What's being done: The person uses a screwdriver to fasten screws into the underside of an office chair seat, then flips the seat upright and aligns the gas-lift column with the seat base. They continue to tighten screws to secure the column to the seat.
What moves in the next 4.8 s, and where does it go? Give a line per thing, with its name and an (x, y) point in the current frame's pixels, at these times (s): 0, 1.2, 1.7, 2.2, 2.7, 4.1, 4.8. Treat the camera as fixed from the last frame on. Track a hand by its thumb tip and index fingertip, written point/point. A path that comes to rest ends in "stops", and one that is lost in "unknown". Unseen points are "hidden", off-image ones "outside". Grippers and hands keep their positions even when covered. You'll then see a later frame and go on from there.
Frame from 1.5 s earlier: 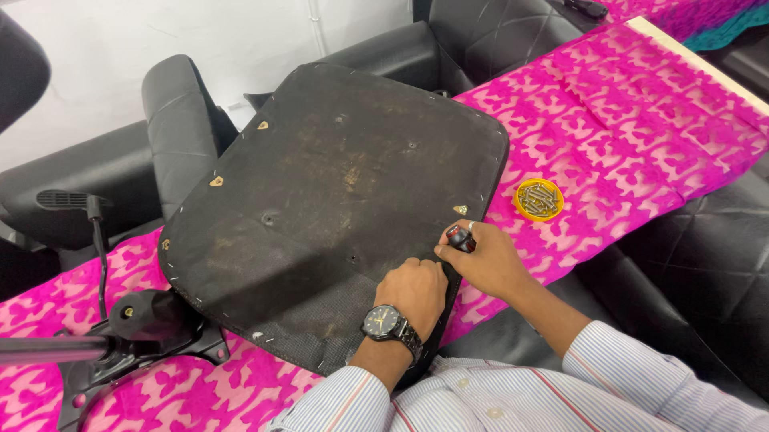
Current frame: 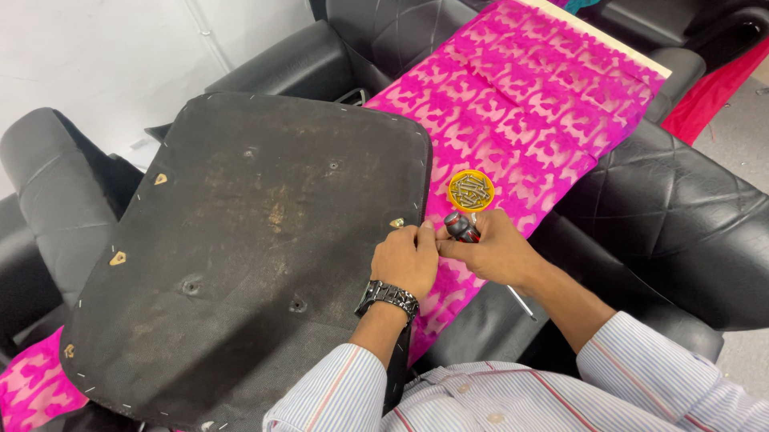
red and black screwdriver: (471, 240) (508, 196) (468, 240) (403, 229) (388, 229) (415, 213) (431, 182)
small metal screw: hidden hidden hidden hidden (363, 277) (373, 281) (386, 239)
left hand: (429, 223)/(427, 247) (425, 230)/(423, 210) (403, 232)/(404, 224) (384, 238)/(399, 247) (356, 265)/(368, 278) (374, 335)/(354, 308) (416, 287)/(392, 238)
right hand: (437, 246)/(446, 253) (476, 199)/(494, 205) (429, 212)/(437, 209) (398, 216)/(412, 182) (387, 216)/(407, 188) (415, 191)/(441, 159) (429, 177)/(468, 122)

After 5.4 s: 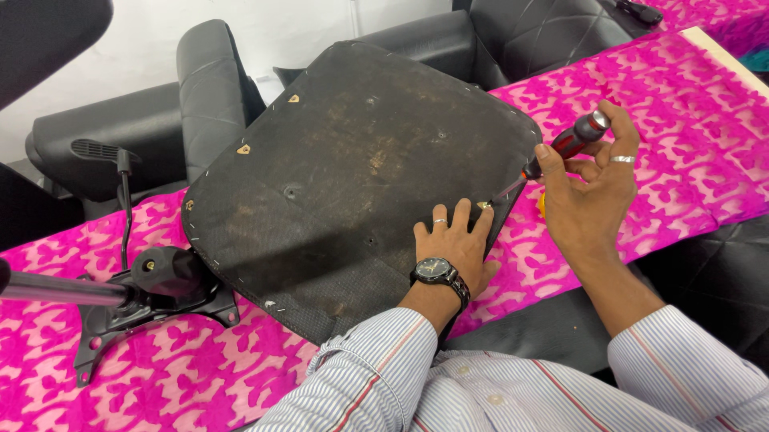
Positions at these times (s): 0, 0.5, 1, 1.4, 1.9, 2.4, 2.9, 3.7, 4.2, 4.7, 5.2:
red and black screwdriver: (548, 158) (544, 156) (518, 156) (512, 161) (508, 161) (507, 160) (506, 155) (506, 154) (513, 155) (524, 160) (526, 160)
left hand: (492, 270)/(487, 210) (489, 271)/(485, 209) (487, 271)/(483, 208) (487, 230)/(476, 201) (489, 205)/(487, 199) stops
right hand: (543, 152)/(602, 110) (532, 149)/(593, 106) (507, 136)/(546, 102) (503, 135)/(535, 99) (502, 137)/(531, 100) (512, 135)/(527, 101) (497, 134)/(517, 96) (503, 132)/(512, 94) (516, 132)/(532, 92) (535, 142)/(561, 99) (538, 140)/(570, 100)

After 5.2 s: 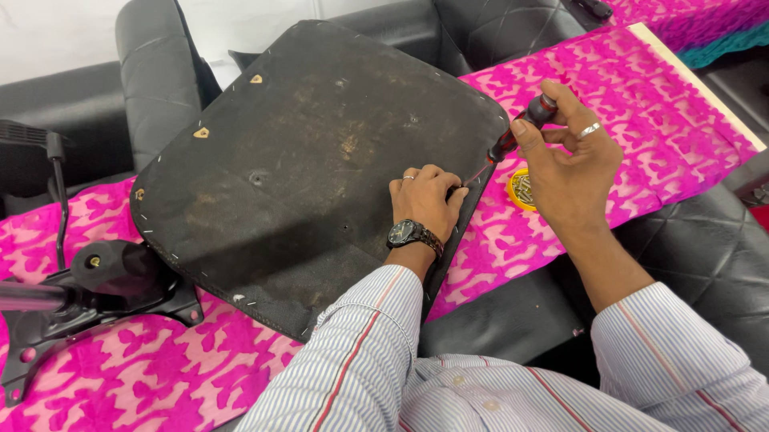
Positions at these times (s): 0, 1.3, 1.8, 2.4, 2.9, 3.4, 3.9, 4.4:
red and black screwdriver: (503, 145) (493, 144) (491, 148) (488, 141) (492, 139) (494, 140) (488, 137) (490, 131)
right hand: (516, 125)/(546, 85) (500, 119)/(524, 84) (501, 133)/(527, 91) (495, 119)/(514, 78) (493, 116)/(516, 76) (496, 113)/(517, 78) (485, 109)/(505, 73) (496, 104)/(511, 63)

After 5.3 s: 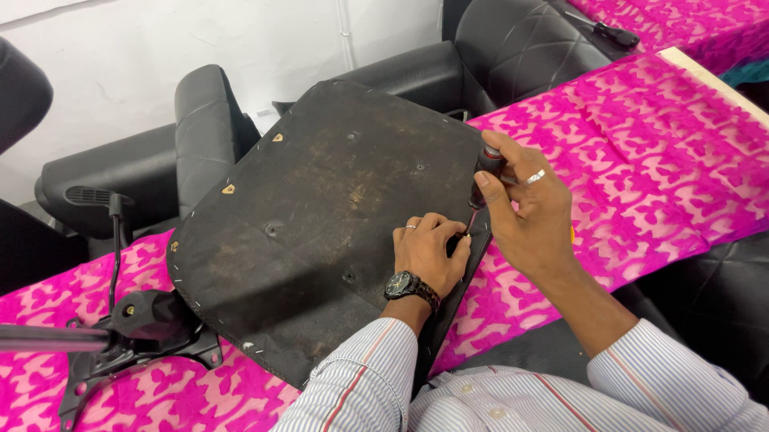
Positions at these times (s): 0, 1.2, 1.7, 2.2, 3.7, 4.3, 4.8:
right hand: (479, 177)/(487, 136) (496, 168)/(500, 137) (496, 165)/(505, 129) (484, 174)/(499, 140) (499, 168)/(507, 134) (488, 167)/(507, 129) (476, 166)/(492, 122)

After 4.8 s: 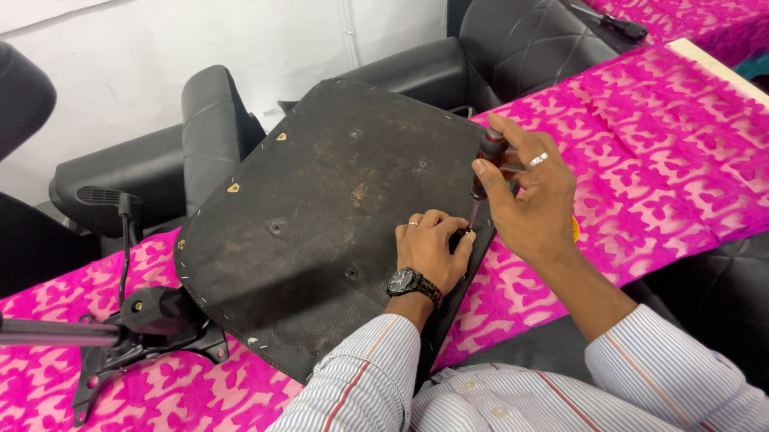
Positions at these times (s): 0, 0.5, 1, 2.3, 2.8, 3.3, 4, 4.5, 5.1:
right hand: (475, 162)/(490, 117) (492, 159)/(507, 124) (485, 168)/(504, 131) (477, 175)/(494, 140) (477, 173)/(496, 135) (482, 171)/(492, 127) (469, 170)/(484, 128) (479, 163)/(494, 120) (485, 160)/(496, 117)

